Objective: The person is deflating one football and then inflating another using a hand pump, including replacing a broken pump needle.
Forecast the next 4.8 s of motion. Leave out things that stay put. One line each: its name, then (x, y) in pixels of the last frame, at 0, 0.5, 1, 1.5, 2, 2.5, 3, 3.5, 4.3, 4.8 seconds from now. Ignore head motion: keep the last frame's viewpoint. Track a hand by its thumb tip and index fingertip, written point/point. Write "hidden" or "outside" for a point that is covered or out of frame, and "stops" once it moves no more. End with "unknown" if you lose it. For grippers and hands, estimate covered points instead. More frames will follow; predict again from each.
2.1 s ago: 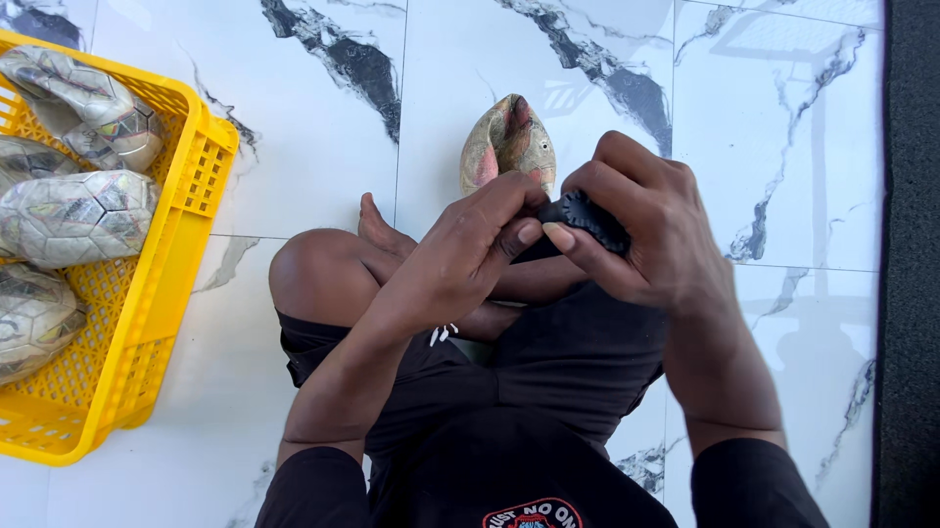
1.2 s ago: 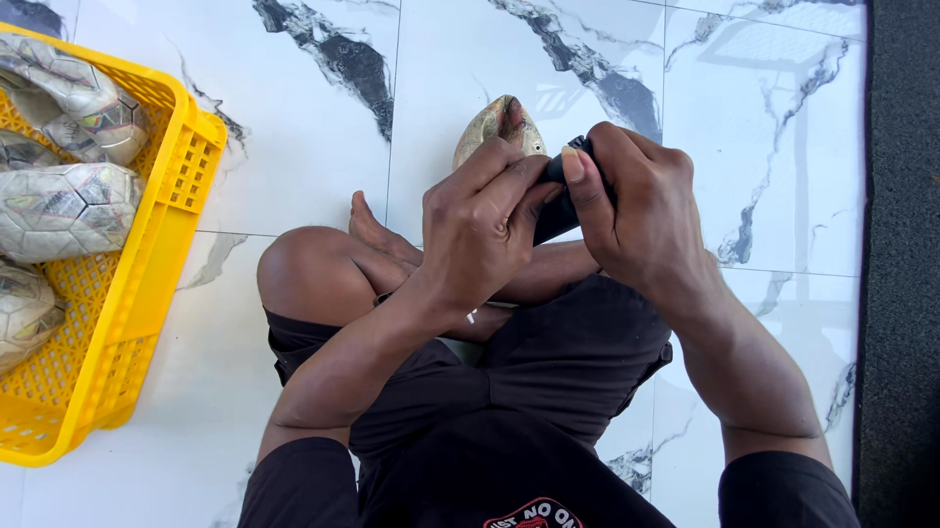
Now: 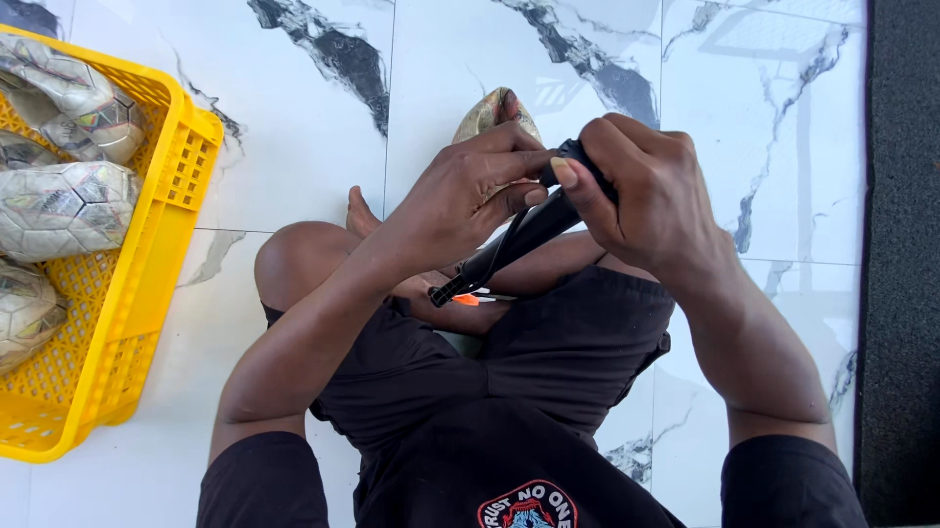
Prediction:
black hand pump with hose: (521, 239) (529, 209) (547, 225) (569, 206) (588, 271) (542, 283) (528, 279) (528, 277) (531, 285) (526, 286)
thin metal pump needle: hidden hidden hidden hidden hidden hidden (584, 224) (516, 210) (493, 236) (492, 217)
left hand: (547, 180)/(573, 159) (546, 169)/(543, 164) (522, 254)/(526, 214) (510, 245)/(505, 233) (409, 173)/(416, 177) (400, 202)/(382, 135) (418, 180)/(414, 158) (428, 235)/(430, 213) (413, 217)/(430, 214) (414, 228)/(428, 226)
right hand: (559, 169)/(583, 178) (550, 158)/(576, 179) (603, 120)/(645, 170) (614, 117)/(655, 159) (671, 168)/(676, 225) (619, 219)/(618, 268) (587, 232)/(587, 203) (500, 222)/(523, 198) (511, 218)/(502, 232) (491, 223)/(493, 220)

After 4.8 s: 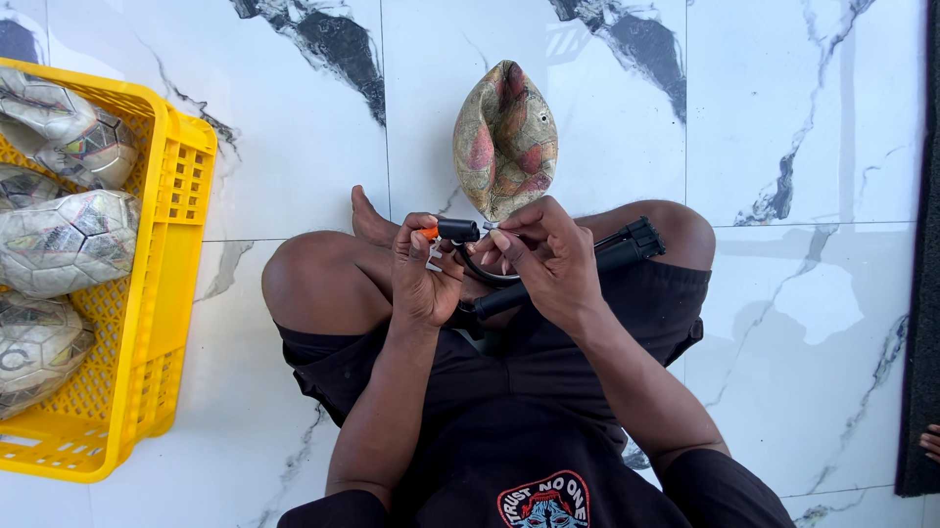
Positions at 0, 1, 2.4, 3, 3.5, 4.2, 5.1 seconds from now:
thin metal pump needle: (495, 226) (505, 228) (534, 218) hidden hidden hidden (517, 217)
left hand: (416, 232)/(431, 226) (436, 227)/(448, 225) (506, 245)/(477, 219) (513, 276)/(495, 254) (491, 262)/(491, 250) (546, 280)/(516, 229) (496, 274)/(499, 210)
right hand: (495, 233)/(497, 229) (498, 215)/(507, 234) (515, 219)/(513, 225) (546, 222)/(535, 227) (540, 225)/(530, 232) (530, 218)/(518, 220) (512, 230)/(512, 239)

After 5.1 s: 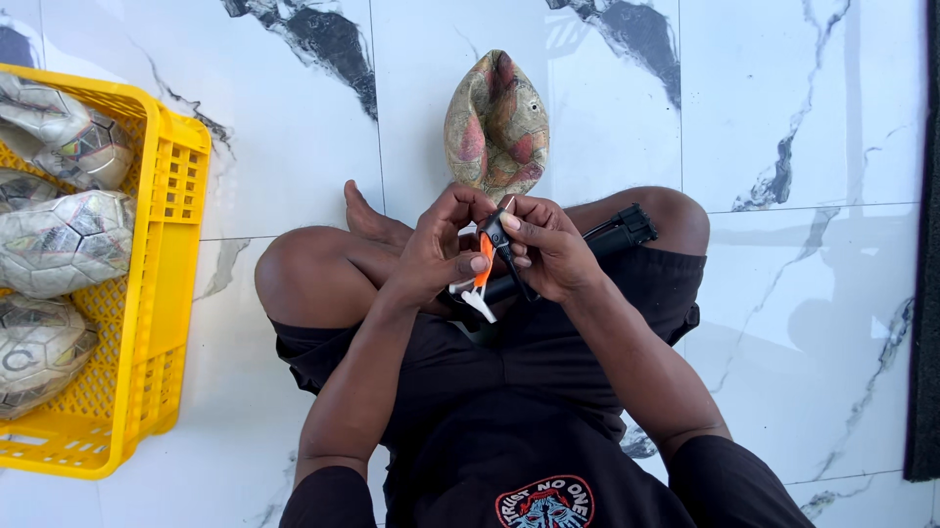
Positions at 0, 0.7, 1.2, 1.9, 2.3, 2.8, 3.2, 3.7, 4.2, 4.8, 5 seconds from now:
worn beige and red deflated football: (496, 128) (496, 128) (496, 128) (471, 161) (447, 174) stops
thin metal pump needle: (505, 205) (510, 195) (451, 181) (454, 161) (440, 174) (441, 172) hidden hidden hidden hidden hidden
left hand: (485, 263)/(488, 199) (470, 232)/(474, 203) (433, 196)/(433, 202) (438, 184)/(428, 171) (434, 184)/(419, 178) (439, 181)/(424, 175) (438, 181)/(425, 176) (437, 178)/(426, 173) (436, 176)/(421, 169) (438, 175)/(425, 165) (441, 171)/(429, 160)
right hand: (500, 219)/(502, 228) (493, 209)/(496, 217) (527, 160)/(537, 129) (485, 165)/(489, 120) (456, 187)/(451, 151) (464, 181)/(449, 150) (463, 184)/(449, 153) (454, 189)/(443, 153) (451, 178)/(445, 154) stops

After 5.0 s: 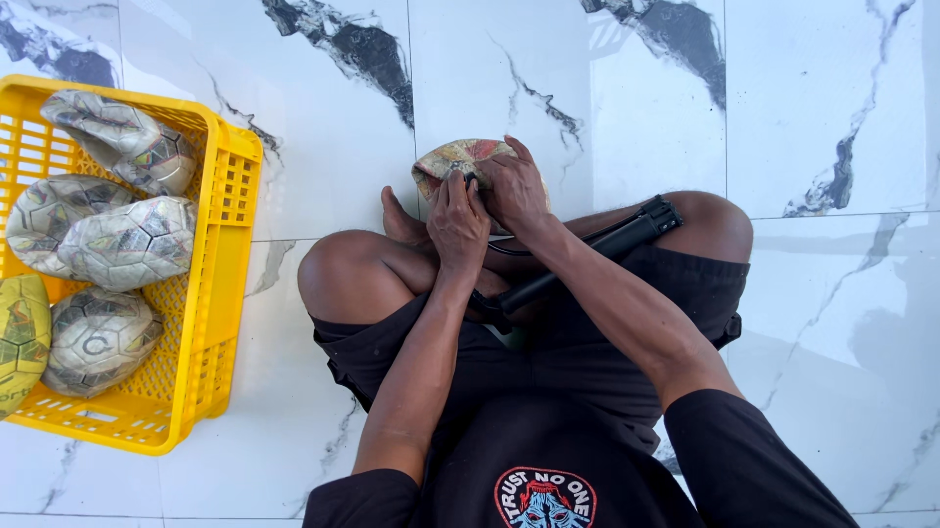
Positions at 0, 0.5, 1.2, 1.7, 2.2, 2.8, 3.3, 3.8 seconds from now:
black hand pump with hose: (570, 267) (568, 267) (567, 255) (527, 238) (492, 242) (465, 244) (496, 227) (453, 242)
worn beige and red deflated football: (479, 183) (492, 168) (490, 139) stops
left hand: (473, 180)/(461, 169) (473, 214)/(444, 190) (498, 312)/(489, 282) (443, 273)/(412, 241) (415, 279)/(387, 255) (386, 264)/(380, 273) (422, 234)/(416, 245) (357, 250)/(358, 270)
right hand: (483, 184)/(476, 168) (518, 181)/(521, 123) (638, 173)/(632, 197) (638, 162)/(605, 144) (574, 162)/(551, 189) (579, 152)/(568, 191) (598, 157)/(570, 188) (594, 160)/(568, 196)

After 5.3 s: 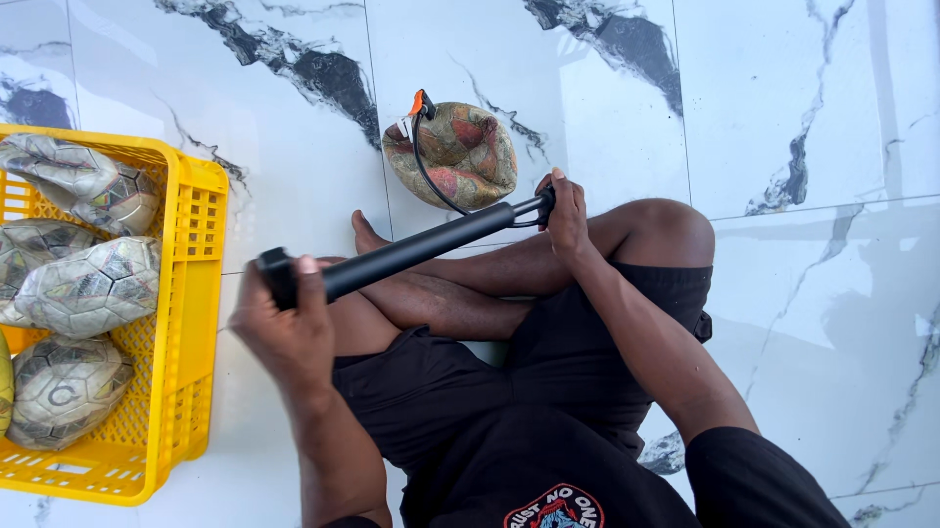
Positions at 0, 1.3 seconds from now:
black hand pump with hose: (414, 249) (443, 235)
left hand: (308, 256)/(308, 273) (342, 235)/(337, 250)

